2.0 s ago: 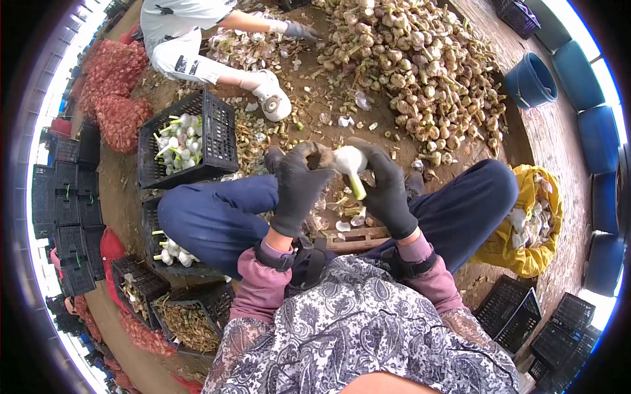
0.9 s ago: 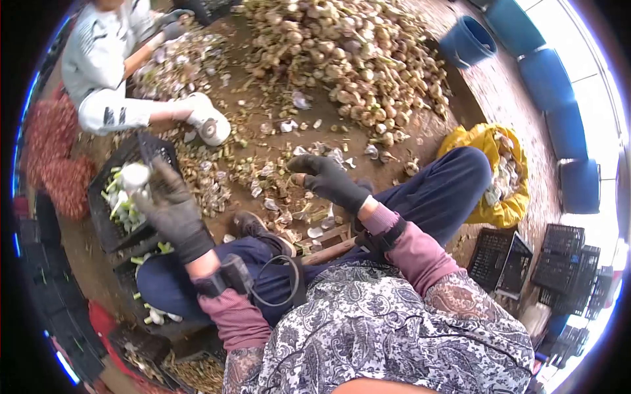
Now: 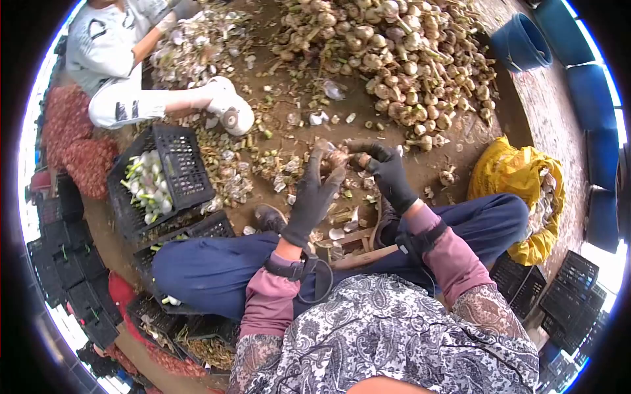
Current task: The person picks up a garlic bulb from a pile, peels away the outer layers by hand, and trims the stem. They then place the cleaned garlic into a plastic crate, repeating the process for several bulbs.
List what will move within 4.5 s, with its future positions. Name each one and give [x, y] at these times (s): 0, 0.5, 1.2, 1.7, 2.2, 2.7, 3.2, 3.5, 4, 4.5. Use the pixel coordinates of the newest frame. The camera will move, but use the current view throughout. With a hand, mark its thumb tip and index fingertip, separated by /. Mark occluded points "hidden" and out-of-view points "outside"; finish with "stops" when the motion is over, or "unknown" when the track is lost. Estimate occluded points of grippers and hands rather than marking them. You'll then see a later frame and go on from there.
garlic bulb: [337, 159] [319, 210] [312, 226] [310, 218] [314, 268] [336, 212] [332, 211] [336, 209] [336, 209] [334, 197]
left hand: [340, 173]/[323, 145] [337, 210]/[314, 175] [330, 221]/[312, 185] [302, 199]/[317, 185] [294, 237]/[341, 195] [327, 200]/[324, 179] [317, 200]/[317, 192] [324, 200]/[321, 187] [316, 200]/[321, 197] [339, 204]/[325, 175]
right hand: [359, 157]/[353, 146] [340, 192]/[327, 181] [331, 207]/[323, 191] [336, 208]/[324, 191] [366, 163]/[361, 160] [332, 221]/[332, 186] [329, 213]/[333, 187] [337, 205]/[341, 185] [342, 209]/[342, 182] [347, 196]/[343, 168]

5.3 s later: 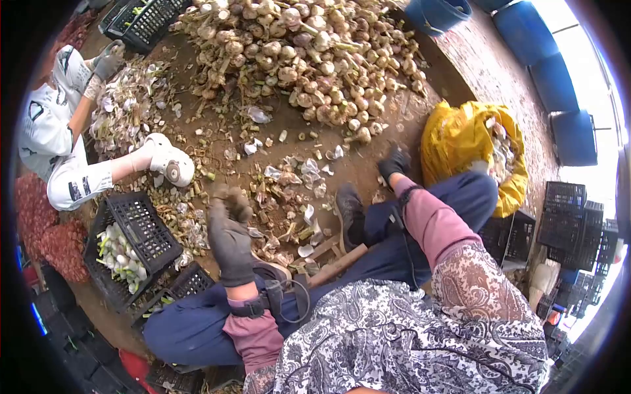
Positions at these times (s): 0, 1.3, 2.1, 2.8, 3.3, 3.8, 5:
garlic bulb: hidden [240, 269] [244, 295] [264, 265] [285, 244] [266, 252] [211, 244]
left hand: [210, 204]/[222, 189] [272, 233]/[236, 213] [227, 236]/[251, 220] [270, 229]/[256, 210] [272, 224]/[275, 221] [264, 228]/[260, 215] [208, 247]/[219, 230]
right hand: [379, 158]/[389, 141] [273, 213]/[262, 200] [282, 229]/[270, 225] [278, 238]/[269, 207] [310, 213]/[284, 186] [301, 205]/[271, 204] [272, 222]/[254, 212]

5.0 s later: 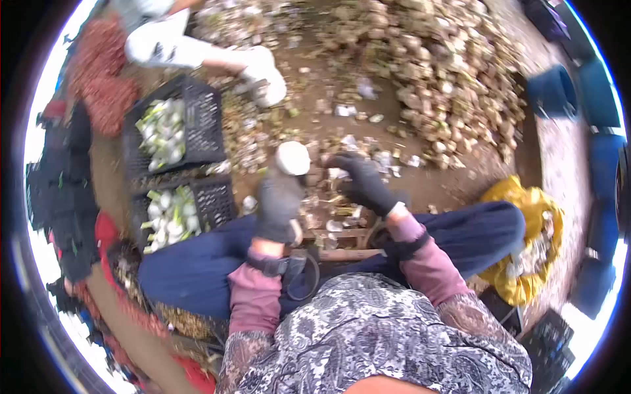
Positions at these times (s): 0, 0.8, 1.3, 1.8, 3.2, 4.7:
garlic bulb: hidden [438, 156] [359, 142] [355, 166] [335, 183] [330, 173]
left hand: [267, 165]/[287, 157] [293, 142]/[307, 136] [339, 156]/[327, 133] [367, 183]/[346, 145] [315, 170]/[338, 149] [309, 171]/[321, 158]
right hand: [338, 180]/[328, 162] [430, 165]/[441, 149] [377, 147]/[372, 130] [373, 168]/[366, 159] [354, 196]/[357, 160] [357, 182]/[352, 168]

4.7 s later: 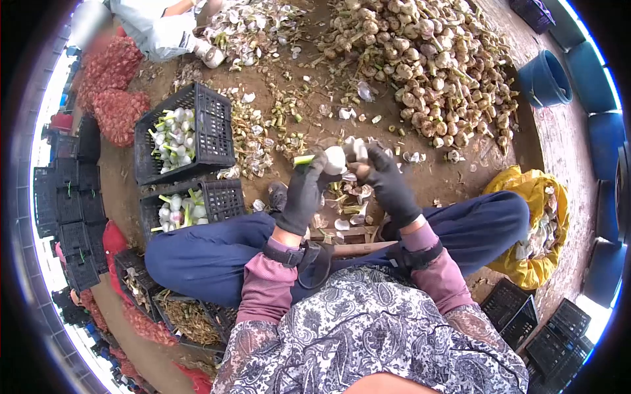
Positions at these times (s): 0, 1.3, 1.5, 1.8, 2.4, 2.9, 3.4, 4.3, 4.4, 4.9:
garlic bulb: hidden [399, 62] [388, 70] [396, 124] [370, 144] [345, 155] [345, 158] [360, 140] [343, 152] [334, 154]
left hand: [314, 158]/[325, 147] [399, 65]/[404, 53] [398, 75]/[390, 65] [406, 137]/[397, 110] [373, 160]/[366, 124] [334, 137]/[356, 141] [340, 155]/[337, 132] [348, 170]/[339, 132] [348, 167]/[341, 131] [325, 156]/[327, 135]
right hand: [358, 164]/[353, 152] [372, 145]/[375, 124] [387, 136]/[392, 118] [416, 124]/[405, 116] [389, 143]/[378, 140] [369, 155]/[367, 143] [347, 184]/[349, 140] [354, 161]/[362, 129] [342, 169]/[353, 131] [362, 146]/[360, 137]

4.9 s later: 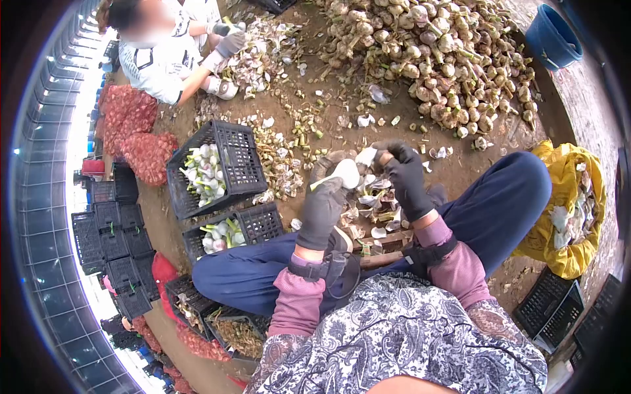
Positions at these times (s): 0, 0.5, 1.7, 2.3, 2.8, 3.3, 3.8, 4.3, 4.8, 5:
garlic bulb: [346, 174] [227, 215] hidden hidden hidden hidden hidden hidden hidden hidden
garlic bulb: hidden hidden hidden hidden hidden hidden [370, 98] [374, 152] [360, 176] [359, 178]
garlic bulb: hidden hidden hidden [392, 111] [388, 135] stops
left hand: [337, 178]/[337, 155] [241, 211]/[228, 197] [402, 74]/[397, 57] [398, 88]/[394, 73] [382, 81]/[379, 80] [385, 115]/[380, 99] [378, 100]/[373, 94] [389, 165]/[370, 135] [379, 191]/[347, 158] [378, 196]/[344, 161]
right hand: [375, 159]/[371, 150] [376, 172]/[370, 161] [395, 134]/[390, 120] [396, 132]/[391, 118] [395, 137]/[390, 120] [398, 139]/[394, 123] [399, 145]/[407, 125] [406, 148]/[393, 139] [381, 171]/[367, 165] [380, 174]/[370, 172]

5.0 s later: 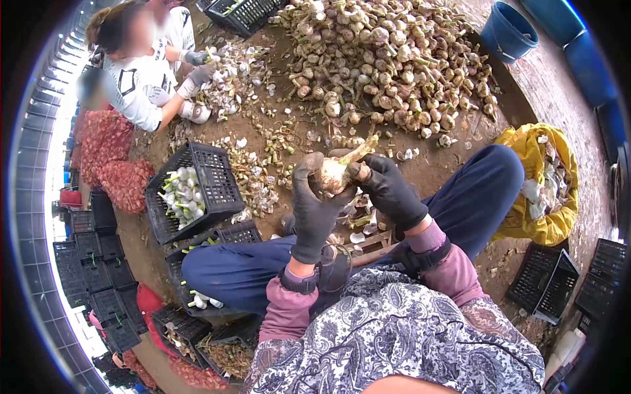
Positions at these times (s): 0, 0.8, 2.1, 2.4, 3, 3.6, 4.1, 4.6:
garlic bulb: [332, 174] [326, 196] [345, 180] [358, 159] [351, 177] [367, 154] [356, 167] [357, 168]
left hand: [351, 189]/[317, 160] [310, 177]/[328, 169] [332, 188]/[326, 180] [322, 186]/[321, 179] [338, 177]/[332, 172] [336, 189]/[336, 182] [341, 178]/[334, 166] [338, 179]/[333, 169]
right hand: [351, 168]/[342, 169] [337, 192]/[330, 175] [343, 197]/[344, 166] [354, 179]/[356, 146] [347, 193]/[346, 159] [363, 172]/[367, 139] [352, 188]/[359, 149] [351, 189]/[358, 154]

